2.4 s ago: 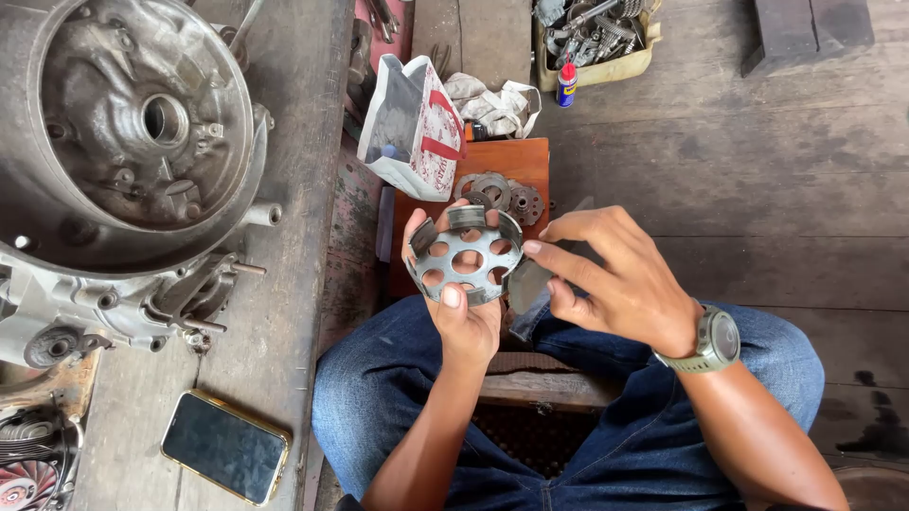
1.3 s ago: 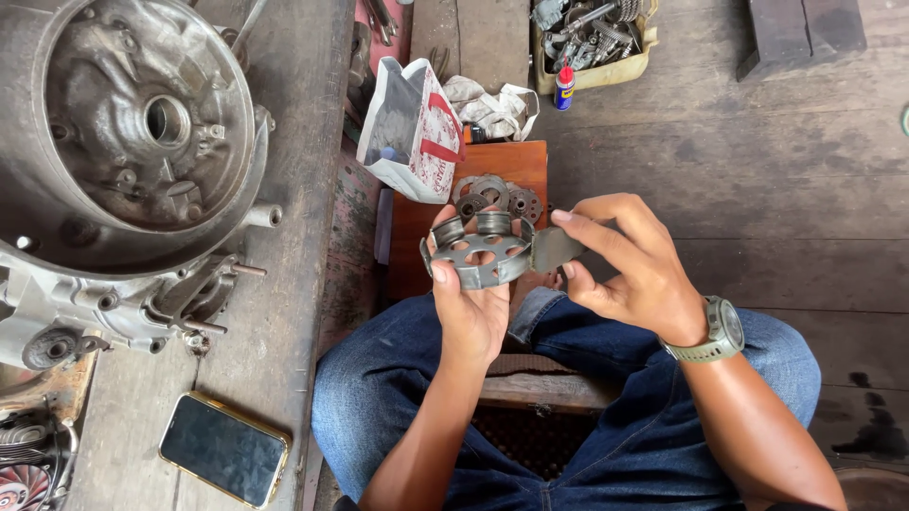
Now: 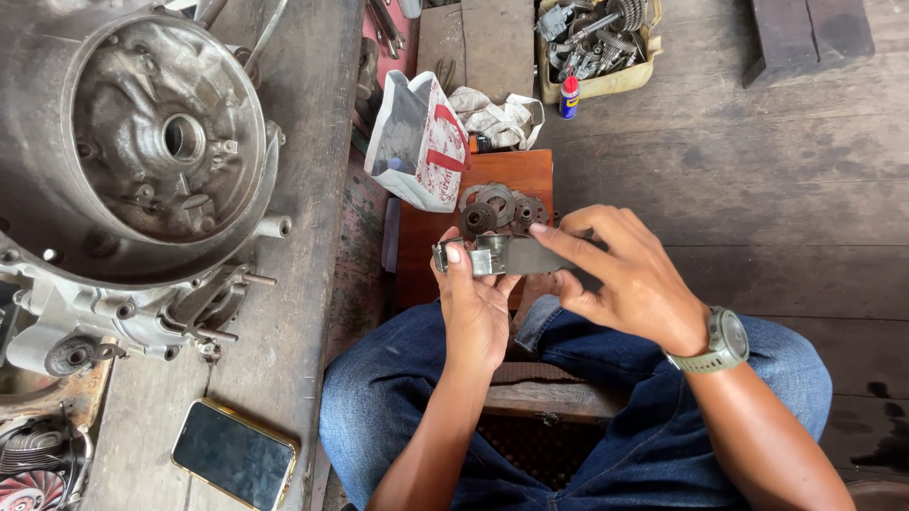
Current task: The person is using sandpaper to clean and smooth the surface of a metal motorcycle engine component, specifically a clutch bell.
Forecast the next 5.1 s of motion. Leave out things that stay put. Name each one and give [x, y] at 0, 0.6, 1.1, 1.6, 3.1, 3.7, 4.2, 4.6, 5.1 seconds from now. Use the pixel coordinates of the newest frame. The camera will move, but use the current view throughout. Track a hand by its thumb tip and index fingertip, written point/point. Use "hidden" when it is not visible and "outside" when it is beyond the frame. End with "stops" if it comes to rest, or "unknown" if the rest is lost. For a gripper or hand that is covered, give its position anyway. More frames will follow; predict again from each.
perforated metal clutch bell: [477, 257] [480, 257] [480, 261] [499, 261] [487, 259] stops
dark gray sandpaper strip: [547, 254] [550, 254] [538, 265] [571, 234] [538, 269] [536, 270] [536, 259] [533, 267] [540, 256]
left hand: [451, 246]/[455, 231] [456, 243]/[455, 228] [450, 243]/[460, 231] [437, 241]/[482, 231] [440, 237]/[473, 227] [441, 236]/[475, 227] [431, 235]/[468, 229] stops
right hand: [557, 269]/[534, 234] [559, 267]/[533, 231] [553, 278]/[527, 246] [578, 249]/[565, 209] [549, 278]/[520, 247] [547, 279]/[519, 250] [547, 277]/[524, 233] [541, 287]/[518, 240] [548, 274]/[530, 229]

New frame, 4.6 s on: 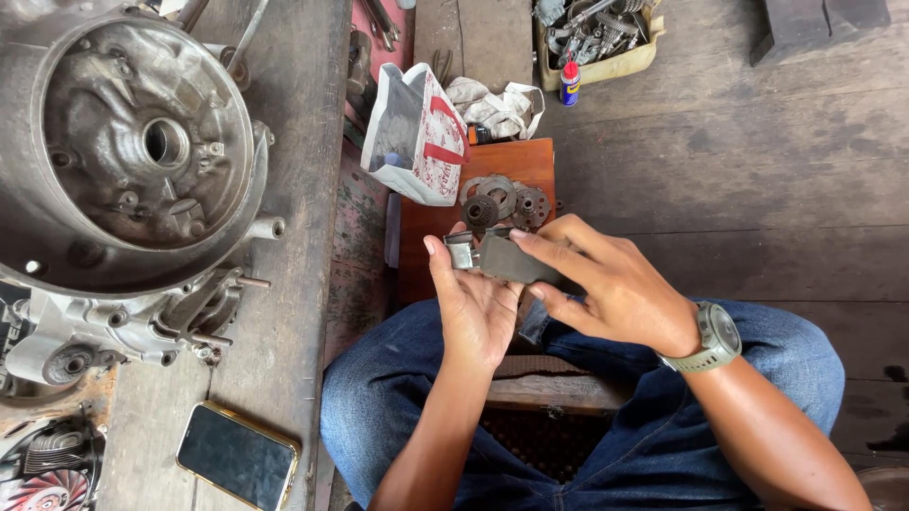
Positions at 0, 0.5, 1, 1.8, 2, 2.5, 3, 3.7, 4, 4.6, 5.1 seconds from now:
dark gray sandpaper strip: [528, 263] [536, 251] [531, 258] [543, 246] [537, 252] [543, 246] [541, 247] [545, 240] [545, 240] [545, 238] [528, 263]
left hand: [427, 231]/[466, 222] [423, 236]/[470, 227] [423, 239]/[449, 221] [428, 241]/[451, 223] [436, 239]/[453, 224] [432, 244]/[446, 223] [433, 244]/[448, 223] stops
right hand: [537, 283]/[512, 235] [545, 269]/[524, 224] [542, 275]/[520, 230] [549, 264]/[534, 220] [544, 271]/[525, 224] [544, 266]/[534, 216] [543, 266]/[535, 216] [550, 261]/[542, 214] [548, 264]/[540, 215] [549, 258]/[542, 211] [533, 288]/[522, 235]

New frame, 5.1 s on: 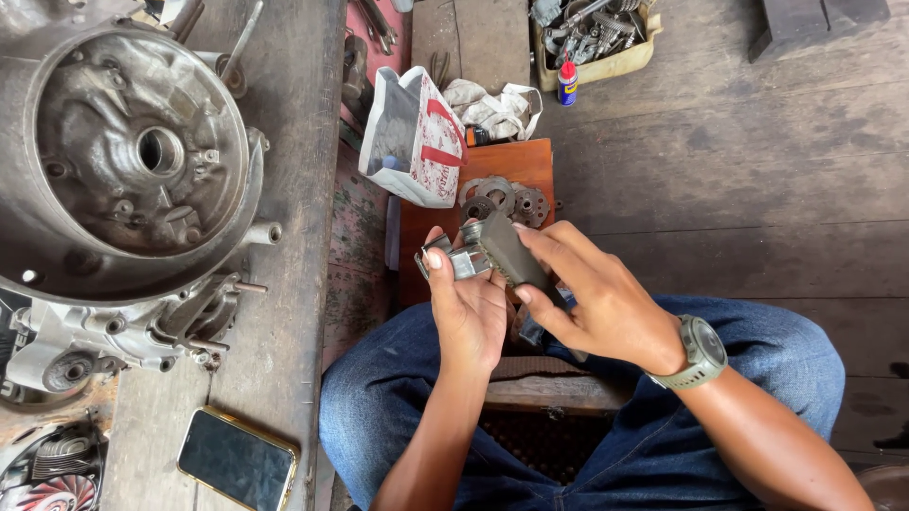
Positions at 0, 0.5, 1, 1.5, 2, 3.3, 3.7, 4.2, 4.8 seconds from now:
perforated metal clutch bell: [464, 254] [465, 251] [466, 254] [488, 244] [495, 251] [511, 253] stops
dark gray sandpaper strip: [520, 264] [534, 244] [521, 260] [538, 237] [527, 250] stops
left hand: [430, 253]/[439, 231] [428, 251]/[438, 232] [423, 251]/[440, 234] [439, 246]/[480, 242] [459, 245]/[505, 238] [461, 238]/[518, 247] [456, 244]/[521, 238] [466, 245]/[515, 250] [478, 253]/[510, 254]
right hand: [525, 289]/[514, 237] [535, 266]/[529, 217] [526, 285]/[517, 232] [538, 259]/[539, 210] [532, 275]/[522, 225] [537, 262]/[521, 220] [556, 248]/[523, 217] [551, 250]/[523, 217] [552, 258]/[524, 222]

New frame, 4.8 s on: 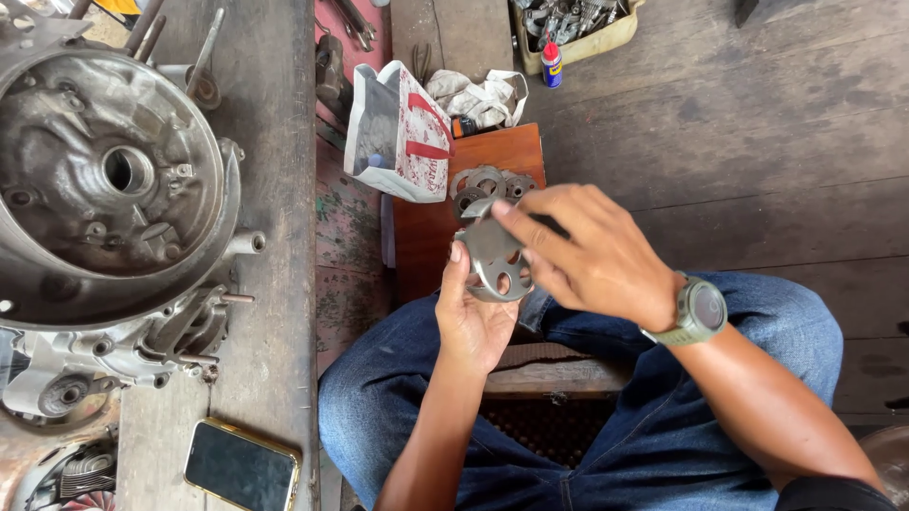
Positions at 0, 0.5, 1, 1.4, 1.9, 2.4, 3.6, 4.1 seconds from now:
left hand: [458, 247]/[492, 246] [449, 241]/[493, 249] [422, 236]/[485, 236] [429, 242]/[483, 244] [427, 243]/[479, 243] [419, 236]/[475, 234] [423, 243]/[480, 243] [426, 243]/[480, 235]
right hand: [530, 247]/[498, 213] [532, 244]/[506, 206] [517, 261]/[495, 213] [525, 247]/[507, 201] [516, 267]/[488, 222] [524, 258]/[495, 227] [523, 250]/[493, 212] [525, 241]/[497, 211]

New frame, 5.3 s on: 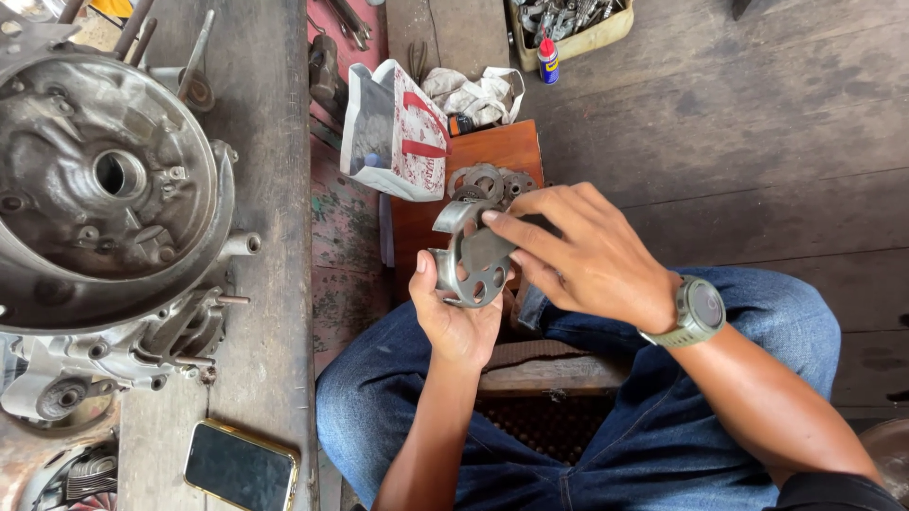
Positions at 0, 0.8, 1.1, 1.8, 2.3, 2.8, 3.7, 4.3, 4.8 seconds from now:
perforated metal clutch bell: [473, 254] [483, 255] [480, 252] [476, 254] [481, 260] [484, 259] [487, 259] [482, 255] [450, 249]
dark gray sandpaper strip: [504, 243] [512, 226] [513, 227] [502, 244] [488, 260] [500, 239] [497, 237] [492, 253] [481, 276]
left hand: [417, 248]/[478, 237] [426, 244]/[486, 237] [425, 240]/[480, 234] [411, 244]/[463, 252] [423, 248]/[472, 271] [435, 250]/[478, 258] [440, 254]/[484, 255] [430, 243]/[476, 257] [389, 245]/[448, 216]
right hand: [519, 249]/[491, 223] [525, 236]/[504, 208] [530, 233]/[502, 210] [524, 256]/[492, 228] [509, 278]/[480, 239] [512, 260]/[490, 210] [509, 264]/[491, 215] [507, 270]/[479, 224] [498, 291]/[470, 256]

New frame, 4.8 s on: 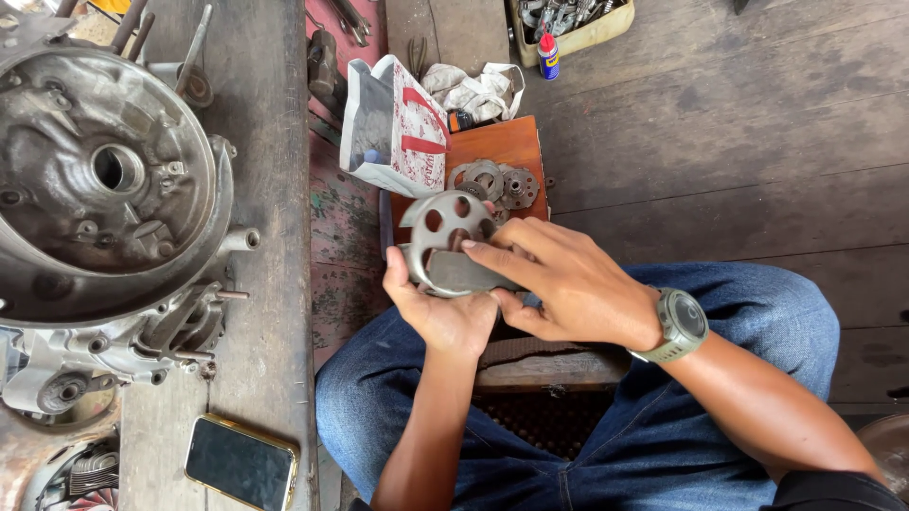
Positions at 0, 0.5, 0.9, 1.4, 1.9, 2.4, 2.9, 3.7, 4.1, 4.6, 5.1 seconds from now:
perforated metal clutch bell: [447, 244] [428, 250] [428, 252] [430, 252] [425, 253] [427, 255] [446, 251] [470, 251] [478, 253] stops
dark gray sandpaper strip: [479, 271] [485, 262] [487, 257] [472, 289] [476, 283] [495, 244] [502, 224] [512, 208] [514, 209] [487, 251] [489, 239]
left hand: [386, 239]/[445, 210] [354, 255]/[413, 204] [356, 253]/[418, 212] [342, 266]/[420, 230] [345, 267]/[418, 221] [353, 262]/[414, 219] [391, 244]/[450, 249] [408, 244]/[467, 236] [419, 250]/[483, 226] [432, 244]/[482, 231] [438, 240]/[489, 231]
right hand: [495, 286]/[467, 251] [499, 277]/[473, 243] [501, 278]/[478, 241] [492, 306]/[461, 273] [497, 297]/[471, 268] [508, 264]/[486, 229] [510, 243]/[495, 200] [520, 231]/[507, 186] [520, 230]/[506, 180] [499, 270]/[477, 224] [506, 261]/[481, 213]

